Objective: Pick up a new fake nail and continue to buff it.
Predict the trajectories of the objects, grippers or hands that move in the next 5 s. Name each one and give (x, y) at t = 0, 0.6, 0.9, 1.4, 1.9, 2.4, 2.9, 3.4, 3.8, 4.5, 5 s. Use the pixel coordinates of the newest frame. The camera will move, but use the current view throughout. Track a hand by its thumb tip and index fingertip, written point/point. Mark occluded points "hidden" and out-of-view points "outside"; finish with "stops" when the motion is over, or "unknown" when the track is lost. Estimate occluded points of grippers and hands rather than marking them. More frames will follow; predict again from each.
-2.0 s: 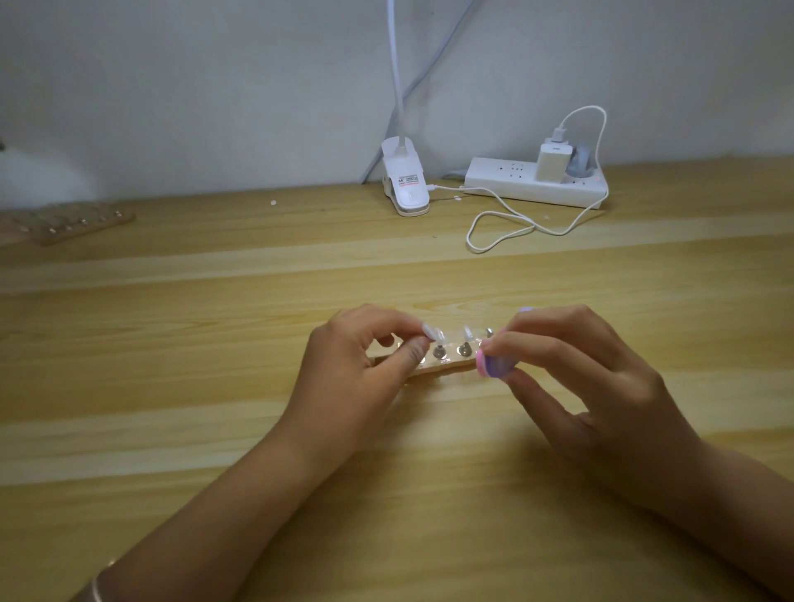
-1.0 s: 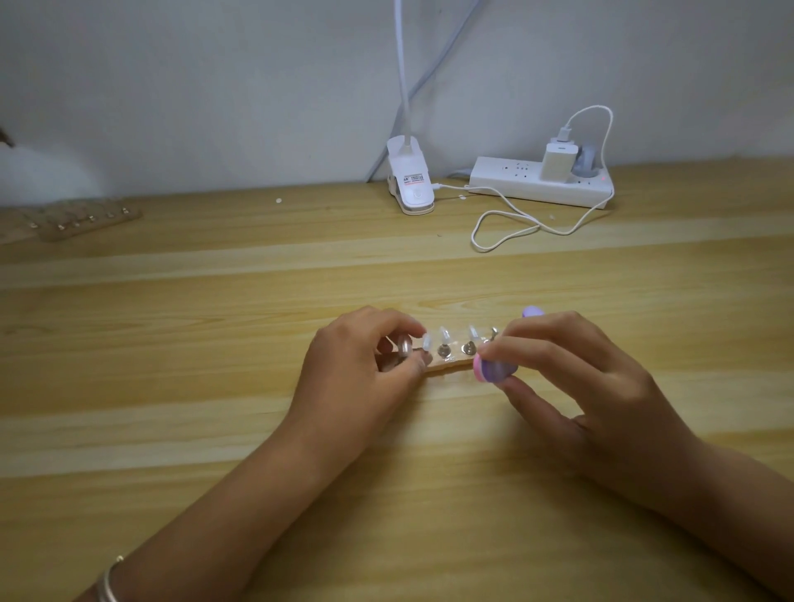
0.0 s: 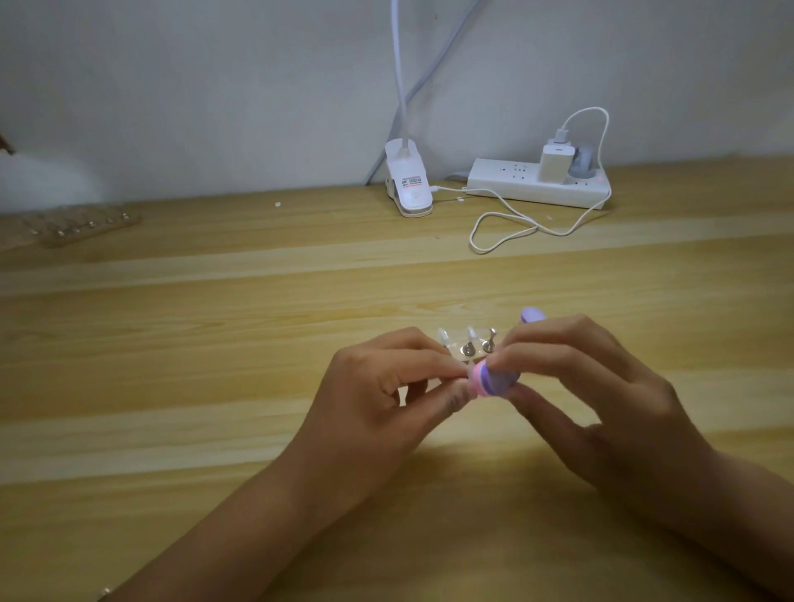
pink and purple nail buffer block: (493, 379) (499, 360) (490, 378) (483, 412) (510, 356) (481, 411) (489, 391) (514, 345) (560, 505) (568, 389) (569, 385)
metal nail stand: hidden hidden hidden hidden hidden hidden hidden (476, 389) (459, 373) (481, 392) (490, 403)
translucent fake nail: (470, 386) (480, 383) (474, 385) (479, 384) (484, 383) (495, 433) (508, 489) (522, 552) (522, 552) (508, 463) (498, 405)
left hand: (472, 386)/(480, 378) (477, 387)/(485, 388) (473, 389)/(481, 390) (486, 400)/(496, 390) (484, 393)/(492, 389) (486, 394)/(500, 386) (482, 392)/(492, 389) (476, 394)/(485, 397) (460, 382)/(464, 377) (477, 401)/(484, 393) (485, 409)/(496, 402)
right hand: (507, 379)/(490, 363) (519, 362)/(498, 350) (519, 369)/(493, 364) (515, 395)/(480, 389) (531, 356)/(509, 342) (523, 390)/(483, 372) (527, 376)/(485, 357) (538, 341)/(512, 320) (546, 508)/(535, 503) (495, 423)/(503, 426) (500, 412)/(507, 432)

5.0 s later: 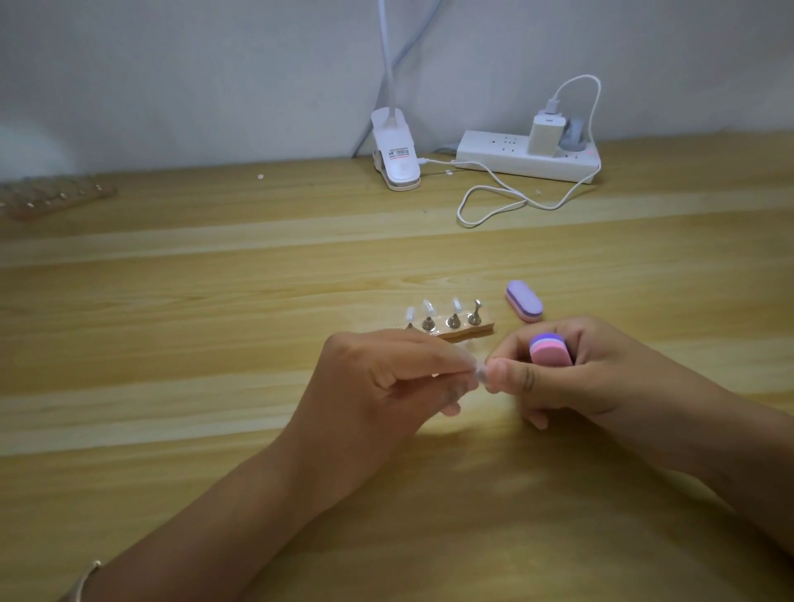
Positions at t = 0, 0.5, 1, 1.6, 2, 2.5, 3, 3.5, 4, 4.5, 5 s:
pink and purple nail buffer block: (550, 351) (544, 357) (503, 322) (479, 352) (470, 366) (477, 357) (462, 391) (475, 357) (457, 383) (480, 352) (454, 396)
translucent fake nail: (480, 372) (473, 373) (459, 350) (465, 364) (462, 359) (459, 352) hidden hidden hidden (462, 361) hidden
left hand: (467, 377)/(479, 370) (464, 375)/(474, 374) (455, 361)/(467, 349) (463, 367)/(478, 362) (467, 367)/(483, 359) (457, 362)/(470, 351) (459, 356)/(473, 347) (467, 355)/(470, 344) (454, 365)/(478, 351) (460, 365)/(480, 359) (466, 371)/(488, 362)
right hand: (481, 378)/(488, 399) (468, 379)/(489, 392) (495, 334)/(480, 306) (510, 348)/(471, 324) (508, 349)/(464, 332) (514, 345)/(477, 326) (496, 376)/(459, 358) (505, 346)/(474, 322) (492, 360)/(455, 352) (508, 344)/(476, 322) (490, 367)/(450, 363)

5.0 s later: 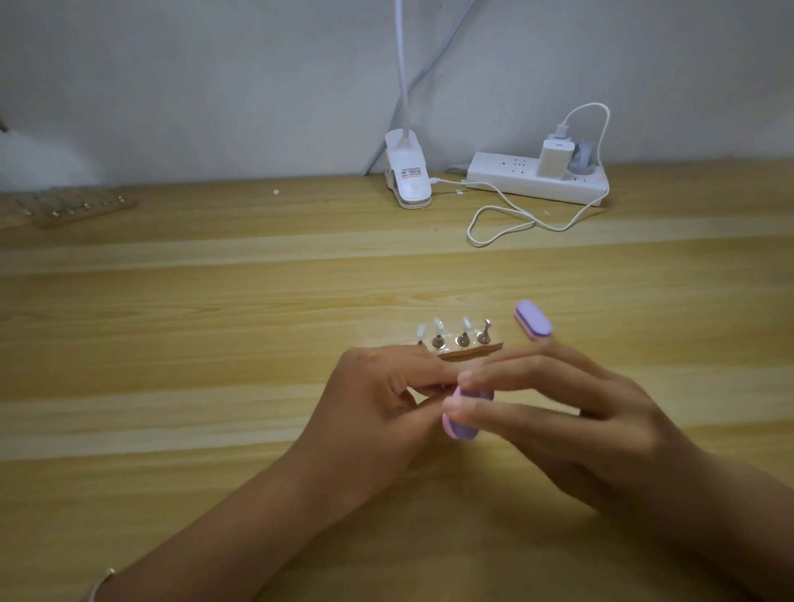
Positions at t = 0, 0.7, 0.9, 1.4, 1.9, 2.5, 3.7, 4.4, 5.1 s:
pink and purple nail buffer block: (464, 416) (483, 380) (466, 411) (510, 336) (518, 332) (529, 350) (556, 374) (586, 340) (513, 330)
metal nail stand: hidden hidden hidden hidden hidden (451, 344) (477, 362) (481, 370) (476, 369)
translucent fake nail: hidden hidden hidden (474, 367) (473, 359) (464, 343) (479, 347) stops
left hand: (476, 391)/(499, 383) (475, 383)/(489, 380) (476, 386)/(492, 380) (470, 378)/(480, 385) (466, 360)/(484, 366) (460, 355)/(473, 326) (486, 376)/(493, 329) (488, 386)/(501, 342) (482, 382)/(489, 341)
right hand: (500, 388)/(461, 383) (511, 369)/(482, 350) (494, 393)/(464, 378) (528, 336)/(508, 306) (526, 344)/(519, 311) (518, 361)/(507, 339) (495, 374)/(492, 333) (587, 368)/(547, 329) (506, 347)/(516, 309)

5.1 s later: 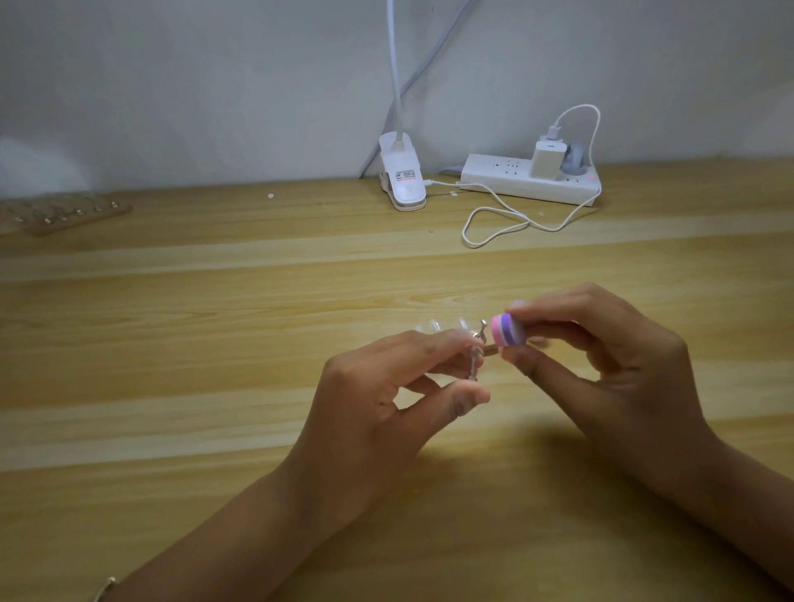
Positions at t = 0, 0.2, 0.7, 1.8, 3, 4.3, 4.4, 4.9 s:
pink and purple nail buffer block: (509, 330) (491, 361) (505, 347) (499, 356) (521, 349) (497, 349) (466, 389) (497, 346)
metal nail stand: (473, 370) (474, 380) (476, 376) (468, 390) (451, 371) hidden hidden hidden
translucent fake nail: (476, 351) (477, 354) (479, 359) (473, 371) (467, 373) (467, 366) (466, 366) (462, 362)
left hand: (479, 383)/(485, 341) (479, 386)/(491, 341) (481, 387)/(488, 351) (480, 399)/(472, 357) (459, 375)/(474, 350) (446, 365)/(469, 348) (458, 371)/(481, 356) (446, 360)/(463, 344)
right hand: (502, 348)/(512, 310) (495, 365)/(497, 335) (508, 360)/(516, 334) (506, 357)/(501, 343) (509, 368)/(518, 334) (504, 351)/(503, 341) (478, 382)/(474, 368) (503, 347)/(502, 337)

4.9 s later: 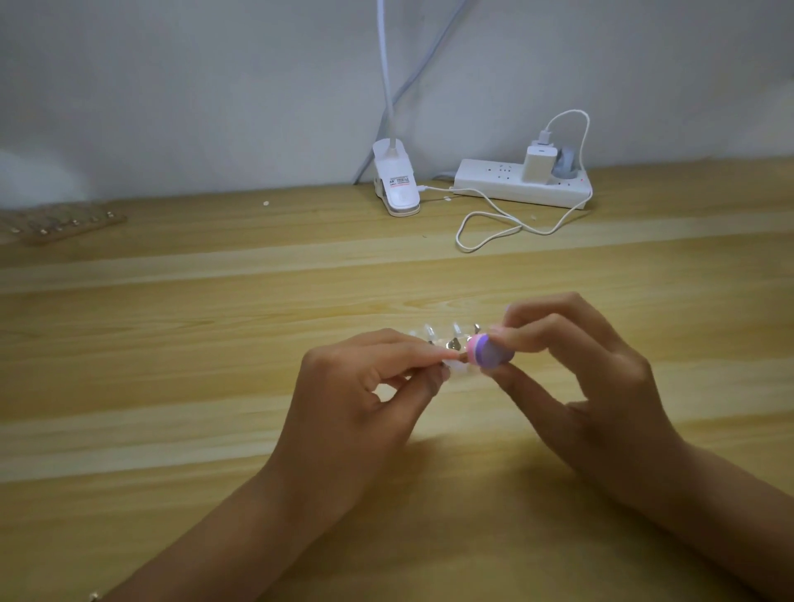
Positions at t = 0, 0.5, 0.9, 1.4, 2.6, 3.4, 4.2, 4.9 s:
pink and purple nail buffer block: (489, 350) (475, 378) (522, 379) (533, 386) (543, 402) (570, 392) (578, 395) (489, 356)
metal nail stand: hidden hidden (457, 376) (452, 375) (460, 381) (482, 387) (482, 392) (459, 384)
translucent fake nail: (455, 366) (462, 373) (469, 379) (464, 375) (464, 377) (479, 362) (477, 370) (458, 365)
left hand: (439, 365)/(456, 348) (443, 370)/(460, 357) (458, 375)/(474, 355) (461, 377)/(463, 345) (464, 383)/(465, 371) (498, 418)/(480, 368) (497, 406)/(484, 355) (473, 401)/(461, 359)
right hand: (495, 351)/(494, 341) (481, 377)/(479, 362) (487, 396)/(485, 372) (473, 387)/(465, 362) (469, 387)/(466, 363) (489, 367)/(490, 350) (487, 381)/(485, 371) (500, 357)/(479, 318)

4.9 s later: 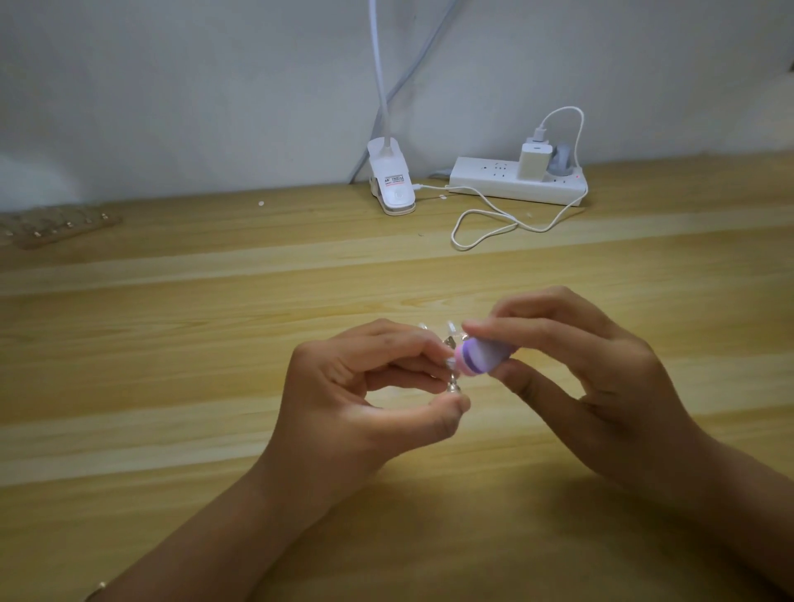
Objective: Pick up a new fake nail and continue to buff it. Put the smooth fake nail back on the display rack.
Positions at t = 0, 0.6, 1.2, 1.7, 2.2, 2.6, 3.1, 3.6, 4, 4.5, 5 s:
pink and purple nail buffer block: (483, 354) (516, 331) (534, 369) stops
nail display rack: (447, 344) (447, 344) (447, 344) (447, 344) (371, 338) (554, 228) outside outside outside outside outside
metal nail stand: (453, 382) (390, 324) (369, 316) (385, 360) (364, 344) (516, 226) hidden hidden hidden hidden hidden
translucent fake nail: (452, 364) (395, 307) (378, 304) (382, 345) (363, 332) (519, 215) hidden hidden hidden hidden hidden
metal stand with fake nail: (403, 343) (403, 343) (403, 343) (403, 343) (403, 343) (538, 239) hidden hidden hidden hidden hidden
left hand: (466, 400)/(455, 357) (399, 340)/(396, 296) (375, 330)/(357, 290) (395, 360)/(376, 343) (365, 347)/(359, 328) (430, 321)/(426, 287) (714, 272)/(702, 257) (740, 247)/(721, 241) (739, 245)/(726, 238) (724, 248)/(722, 242) (619, 200)/(625, 202)
right hand: (494, 355)/(472, 316) (515, 350)/(504, 315) (383, 318)/(367, 304) (383, 358)/(363, 342) (439, 359)/(439, 341) (582, 287)/(587, 268) (781, 244)/outside outside outside outside (642, 282)/(631, 288)

